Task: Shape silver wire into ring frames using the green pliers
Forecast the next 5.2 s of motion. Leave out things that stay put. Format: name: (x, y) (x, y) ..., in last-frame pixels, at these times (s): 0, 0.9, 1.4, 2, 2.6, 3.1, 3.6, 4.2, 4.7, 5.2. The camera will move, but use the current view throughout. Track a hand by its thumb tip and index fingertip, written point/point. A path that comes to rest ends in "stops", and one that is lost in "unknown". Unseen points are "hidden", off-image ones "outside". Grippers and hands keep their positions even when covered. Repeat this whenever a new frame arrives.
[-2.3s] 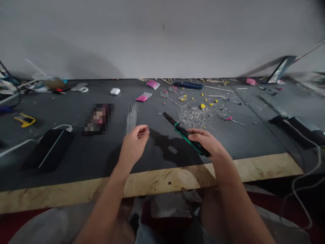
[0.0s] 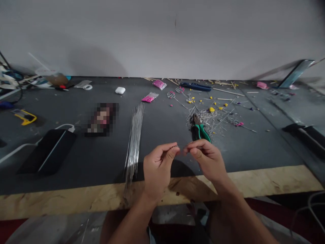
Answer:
short silver wire: (182, 149) (182, 148) (179, 150) (178, 150) (179, 147) (180, 149) (189, 151) (190, 147) stops
left hand: (176, 148)/(177, 144) (173, 152)/(178, 148) (176, 154)/(179, 150) (177, 153)/(177, 153) (172, 151)/(172, 151) (171, 155)/(175, 151) (188, 154)/(192, 160) (190, 152)/(195, 153) (193, 156)/(198, 155) (190, 151)/(196, 151)
right hand: (189, 151)/(188, 149) (198, 143)/(196, 144) (181, 153)/(183, 151) (181, 151)/(186, 150) (189, 143)/(191, 143) (189, 147)/(190, 145) (194, 142)/(191, 143) (189, 133)/(188, 133) (194, 129)/(192, 130) (190, 132)/(190, 134)

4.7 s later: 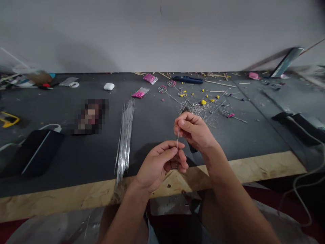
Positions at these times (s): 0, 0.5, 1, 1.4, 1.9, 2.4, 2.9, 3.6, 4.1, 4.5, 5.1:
short silver wire: (178, 142) (175, 141) (175, 140) (176, 140) (178, 142) (178, 144) (175, 136) (166, 139) (165, 138) (167, 137) (170, 135)
left hand: (179, 149)/(183, 148) (176, 145)/(182, 144) (175, 146)/(180, 146) (177, 146)/(182, 146) (180, 149)/(184, 149) (177, 146)/(182, 143) (178, 144)/(182, 146) (167, 144)/(170, 142) (167, 142)/(173, 139) (168, 141)/(173, 137) (171, 143)/(174, 141)
right hand: (178, 122)/(178, 124) (174, 126)/(175, 127) (173, 128)/(175, 130) (174, 128)/(175, 130) (176, 130)/(176, 132) (177, 126)/(176, 127) (179, 120)/(178, 120) (169, 132)/(168, 132) (168, 135)/(169, 138) (169, 136)/(170, 137) (175, 125)/(173, 124)

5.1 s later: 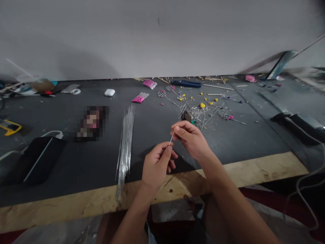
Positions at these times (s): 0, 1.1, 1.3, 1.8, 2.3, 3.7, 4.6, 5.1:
short silver wire: (171, 140) (173, 139) (173, 140) (173, 138) (165, 143) (174, 147) (167, 135) (163, 135)
left hand: (172, 147)/(174, 145) (172, 150)/(175, 148) (172, 150)/(174, 148) (168, 150)/(168, 149) (164, 148)/(164, 147) (167, 162)/(170, 170) (152, 155)/(153, 151) (130, 148)/(126, 140)
right hand: (175, 129)/(174, 128) (175, 129)/(173, 130) (178, 127)/(177, 127) (186, 122)/(185, 121) (169, 136)/(168, 137) (185, 125)/(184, 124) (164, 136)/(162, 137) (173, 124)/(172, 121)

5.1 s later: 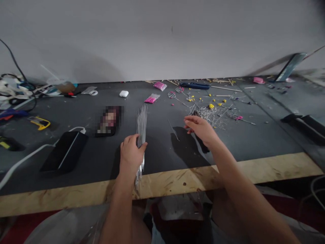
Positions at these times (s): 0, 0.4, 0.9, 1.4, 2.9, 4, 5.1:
long silver wire: hidden hidden hidden hidden hidden (126, 131) (118, 150)
bundle of silver wires: (141, 138) (135, 135) (136, 136) (136, 137) (136, 137) (135, 137) (137, 135)
left hand: (145, 142)/(140, 136) (136, 140)/(135, 135) (136, 142)/(134, 136) (136, 142)/(132, 138) (139, 142)/(135, 139) (137, 145)/(136, 140) (115, 164)/(117, 156)
right hand: (185, 121)/(184, 119) (199, 137)/(201, 129) (200, 135)/(200, 128) (175, 140)/(177, 137) (179, 137)/(178, 137) (179, 137)/(178, 137) (215, 130)/(214, 129)

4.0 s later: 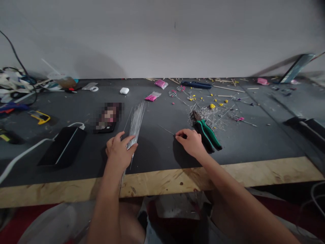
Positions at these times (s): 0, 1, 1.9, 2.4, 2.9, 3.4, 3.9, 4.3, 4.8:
green-handled pliers: (203, 129) (203, 129) (203, 128) (213, 131) (196, 142) (191, 142) (190, 141) (186, 143) (194, 138)
long silver wire: (125, 128) (116, 147) (130, 130) (145, 112) (164, 113) (181, 121) (183, 121) (179, 123) (180, 121)
left hand: (135, 143)/(135, 138) (113, 161)/(115, 153) unknown
right hand: (178, 136)/(176, 137) (214, 131)/(213, 130) (198, 136)/(202, 127) (211, 135)/(210, 132) (198, 150)/(192, 142) (191, 154)/(190, 150) (189, 155)/(191, 153) (186, 154)/(189, 154) (192, 149)/(191, 146)

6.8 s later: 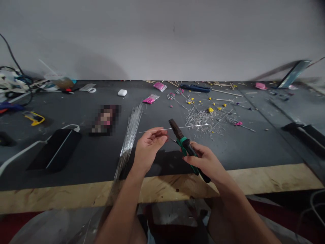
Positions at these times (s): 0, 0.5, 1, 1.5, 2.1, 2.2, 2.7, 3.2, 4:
green-handled pliers: (187, 147) (183, 151) (184, 150) (183, 150) (181, 148) (182, 149) (186, 148) (205, 138) (198, 131)
long silver wire: (174, 128) (173, 131) (176, 129) (176, 130) (175, 131) (175, 131) (176, 130) (165, 123) (182, 142)
left hand: (165, 138)/(163, 129) (163, 136)/(163, 134) (160, 136)/(162, 135) (163, 137)/(164, 135) (162, 138)/(165, 137) (162, 138)/(165, 137) (166, 137)/(168, 136) (149, 132)/(149, 131) (165, 142)/(167, 143)
right hand: (185, 158)/(186, 156) (183, 162)/(183, 159) (183, 161)/(179, 156) (182, 162)/(177, 155) (185, 163)/(178, 158) (185, 163)/(179, 159) (185, 161)/(180, 156) (202, 144)/(198, 142) (200, 143)/(195, 140)

